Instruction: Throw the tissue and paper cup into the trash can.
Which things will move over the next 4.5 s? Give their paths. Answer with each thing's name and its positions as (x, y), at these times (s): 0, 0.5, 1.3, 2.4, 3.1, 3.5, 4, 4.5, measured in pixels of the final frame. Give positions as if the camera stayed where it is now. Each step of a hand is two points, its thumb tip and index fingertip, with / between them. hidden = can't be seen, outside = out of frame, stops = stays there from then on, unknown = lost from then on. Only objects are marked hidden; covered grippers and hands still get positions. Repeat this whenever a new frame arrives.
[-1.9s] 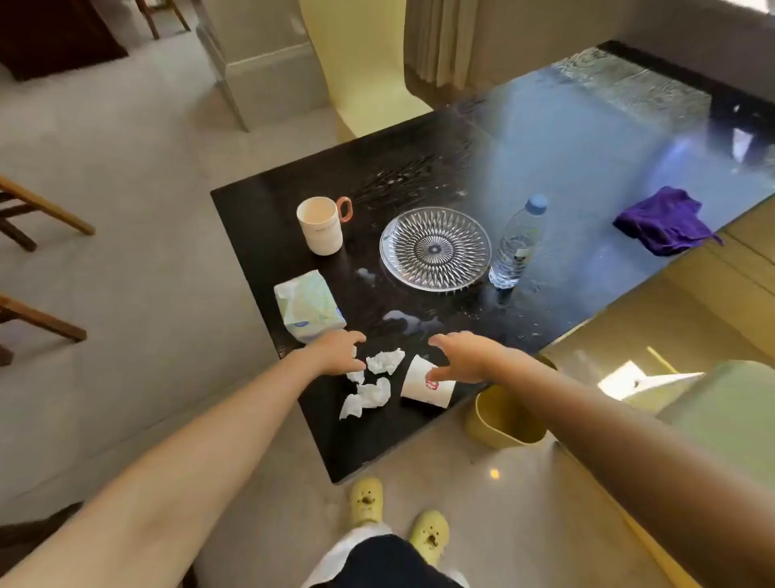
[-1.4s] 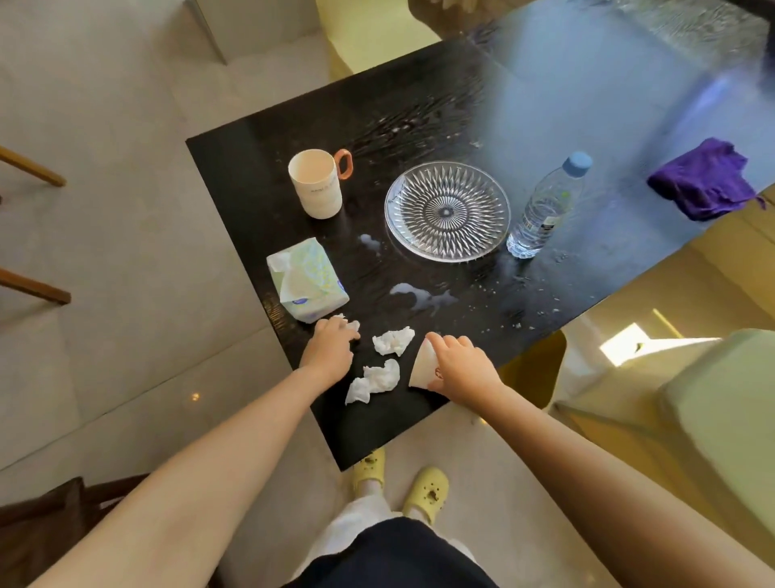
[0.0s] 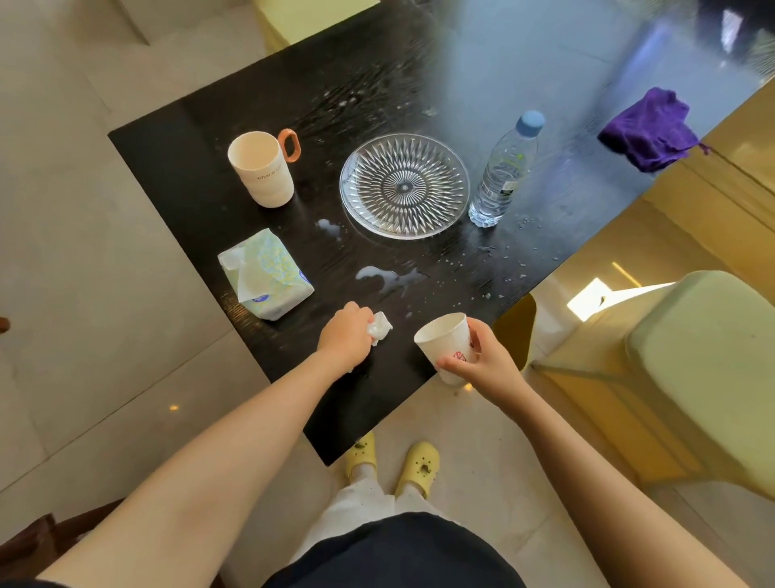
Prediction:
crumpled white tissues: (378, 327) (425, 320) (478, 317) (601, 293) (588, 307) (555, 329) (538, 330) (525, 316)
white paper cup: (448, 347) (465, 308) (505, 309) (622, 293) (596, 305) (577, 332) (553, 330) (541, 316)
left hand: (366, 332)/(368, 314) (428, 310)/(432, 300) (477, 306)/(480, 288) (622, 271)/(621, 266) (643, 269)/(623, 276) (568, 318)/(560, 290) (596, 266)/(594, 227) (597, 226)/(586, 194)
right hand: (433, 354)/(455, 317) (449, 299)/(478, 278) (494, 292)/(506, 293) (629, 282)/(633, 281) (607, 297)/(600, 294) (581, 321)/(583, 319) (553, 320)/(563, 317) (542, 306)/(554, 306)

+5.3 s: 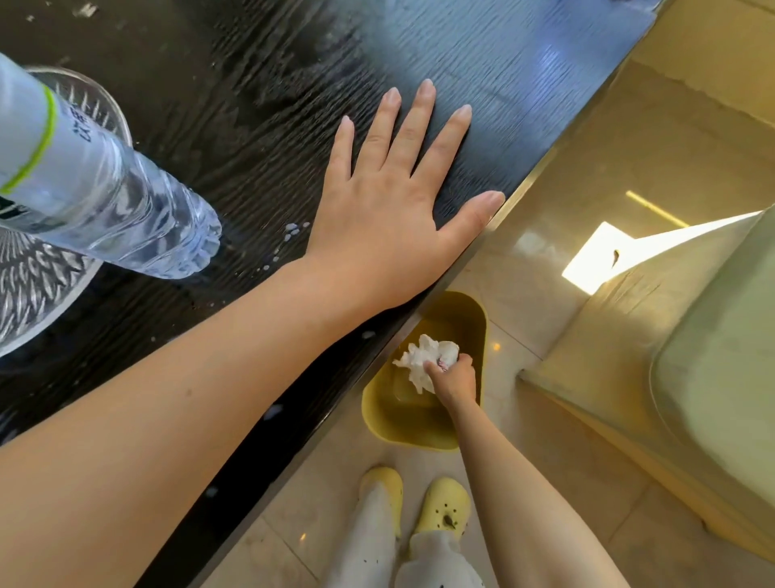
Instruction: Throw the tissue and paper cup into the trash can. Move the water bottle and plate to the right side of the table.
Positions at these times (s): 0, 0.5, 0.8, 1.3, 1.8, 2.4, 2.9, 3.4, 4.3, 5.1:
water bottle with blue cap: (79, 184) (79, 184) (79, 184) (79, 184) (79, 184) (79, 184) (79, 184) (29, 136) outside outside
clear glass plate: (30, 249) (30, 249) (30, 249) (30, 249) (30, 249) (30, 249) (30, 249) (30, 249) (63, 220) (150, 21)
left hand: (488, 190)/(459, 94) (489, 192)/(458, 98) (488, 190)/(458, 100) (452, 207)/(414, 169) unknown
right hand: (425, 360)/(457, 354) (432, 362)/(462, 347) (445, 356)/(468, 340) (513, 303)/(526, 298) unknown

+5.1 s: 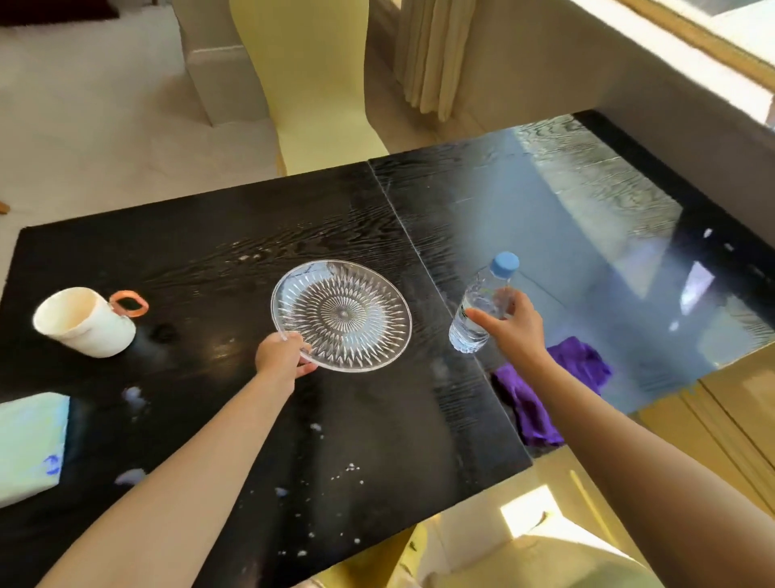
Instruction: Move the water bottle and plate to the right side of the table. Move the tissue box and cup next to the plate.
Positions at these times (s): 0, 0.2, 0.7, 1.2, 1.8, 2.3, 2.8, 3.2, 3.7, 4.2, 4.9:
water bottle with blue cap: (483, 304) (517, 300) (517, 271) (469, 268) stops
clear glass plate: (341, 315) (380, 311) (424, 298) (428, 297) (428, 286) stops
soft green tissue pack: (29, 446) (29, 446) (29, 446) (29, 446) (29, 446) (29, 446) (29, 446) (5, 442) (9, 434) outside (180, 321)
white mug with orange handle: (85, 323) (85, 323) (85, 323) (85, 323) (85, 323) (85, 323) (85, 323) (95, 320) (102, 319) (110, 311) (263, 254)
left hand: (299, 336)/(300, 333) (344, 332)/(345, 328) (405, 333)/(404, 328) (411, 337)/(409, 333) (358, 330)/(363, 327) (196, 368)/(208, 372) outside (46, 450)/outside (73, 455)/outside (52, 442)/outside (210, 350)/(172, 318)
right hand: (467, 310)/(491, 297) (499, 307)/(523, 295) (500, 279)/(522, 265) (454, 276)/(475, 259) (409, 341)/(426, 342) (251, 355)/(274, 344) (104, 372)/(123, 367) (100, 331)/(116, 298) (119, 322)/(135, 314) (131, 317)/(135, 324) (290, 268)/(293, 279)

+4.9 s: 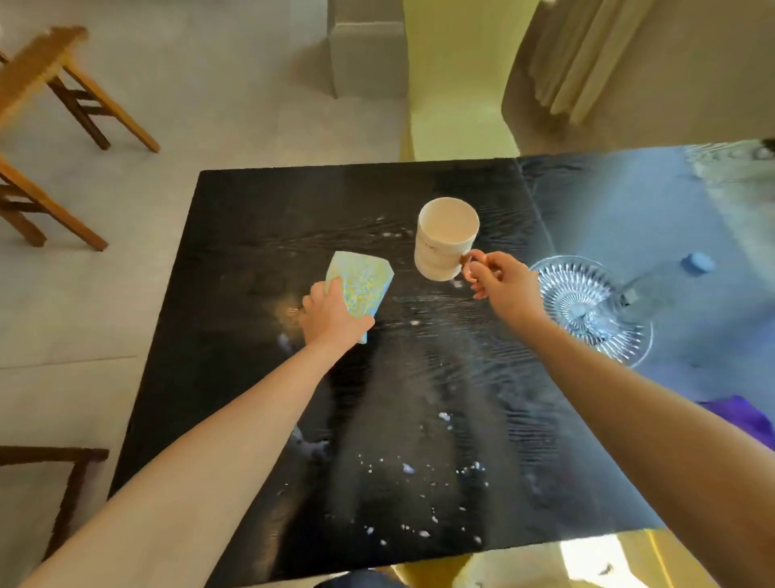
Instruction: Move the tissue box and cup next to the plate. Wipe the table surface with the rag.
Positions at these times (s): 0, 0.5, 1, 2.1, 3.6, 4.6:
soft green tissue pack: (360, 287) (501, 302) (534, 326) (569, 310) (560, 314) (560, 314)
white mug with orange handle: (446, 239) (595, 283) (614, 366) (691, 352) (675, 347) (675, 347)
purple rag: (741, 419) (741, 419) (741, 419) (741, 419) outside (466, 497)
left hand: (369, 319)/(339, 281) (514, 337)/(487, 298) (546, 358)/(520, 316) (615, 362)/(616, 341) outside (430, 471)/(442, 463)
right hand: (473, 259)/(472, 270) (637, 323)/(634, 338) (652, 411)/(648, 424) (716, 388)/(703, 392) outside (521, 491)/(521, 493)

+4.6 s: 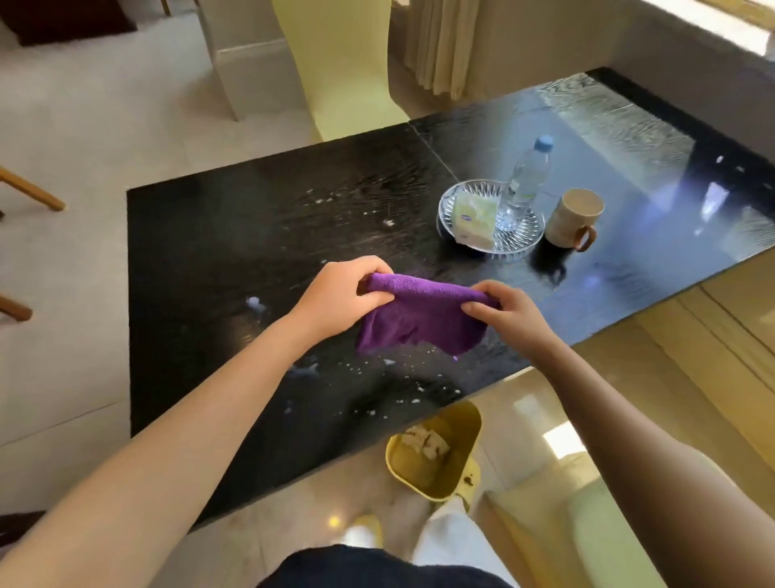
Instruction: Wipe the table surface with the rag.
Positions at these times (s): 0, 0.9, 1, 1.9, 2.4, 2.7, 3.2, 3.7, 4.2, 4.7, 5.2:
purple rag: (424, 314) (308, 448) (295, 428) (312, 247) (316, 249) (312, 251) (218, 271) (241, 304) (328, 292) (407, 310) (333, 351)
left hand: (392, 296)/(398, 286) (238, 449)/(237, 438) (224, 425)/(223, 413) (238, 226)/(239, 222) (184, 298)/(164, 286) (183, 296)/(165, 285) (178, 305)/(156, 292) (210, 379)/(184, 368) (224, 402)/(196, 384) (225, 405)/(199, 388) (221, 407)/(203, 385)
right hand: (462, 307)/(461, 302) (340, 412)/(335, 412) (331, 392)/(324, 394) (314, 236)/(326, 214) (284, 259)/(303, 232) (290, 247)/(298, 233) (194, 274)/(194, 259) (230, 322)/(216, 312) (322, 301)/(311, 292) (394, 315)/(392, 299) (304, 347)/(313, 328)

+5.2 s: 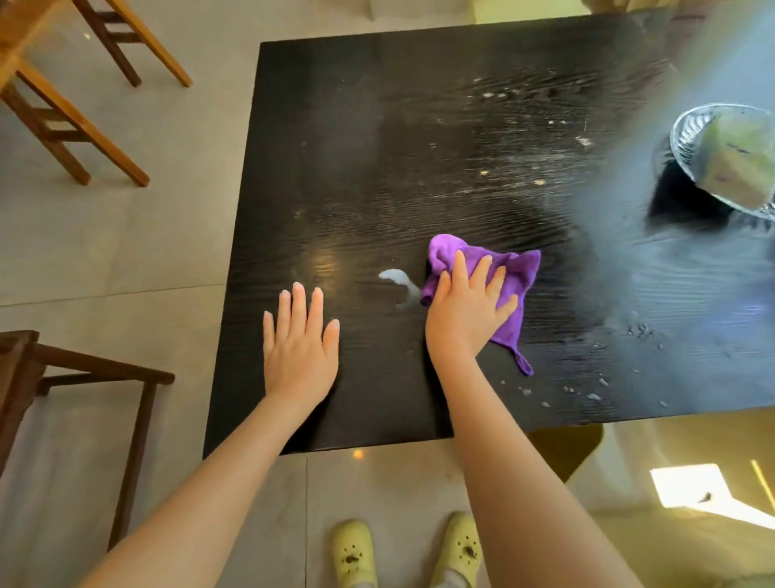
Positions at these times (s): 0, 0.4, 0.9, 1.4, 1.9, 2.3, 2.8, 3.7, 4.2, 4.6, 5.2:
purple rag: (481, 291) (373, 284) (431, 357) (599, 333) (637, 372) (436, 382) (345, 409) (739, 317) outside outside outside
left hand: (332, 320)/(313, 286) (298, 364)/(279, 325) (312, 378)/(285, 336) (344, 380)/(304, 344) (345, 383)/(304, 346) (331, 374)/(305, 339) (306, 396)/(305, 356) (717, 281)/(705, 257) unknown
right hand: (447, 275)/(460, 254) (344, 292)/(346, 272) (419, 390)/(401, 358) (584, 361)/(575, 325) (597, 366)/(614, 342) (400, 397)/(413, 364) (350, 406)/(351, 354) outside unknown

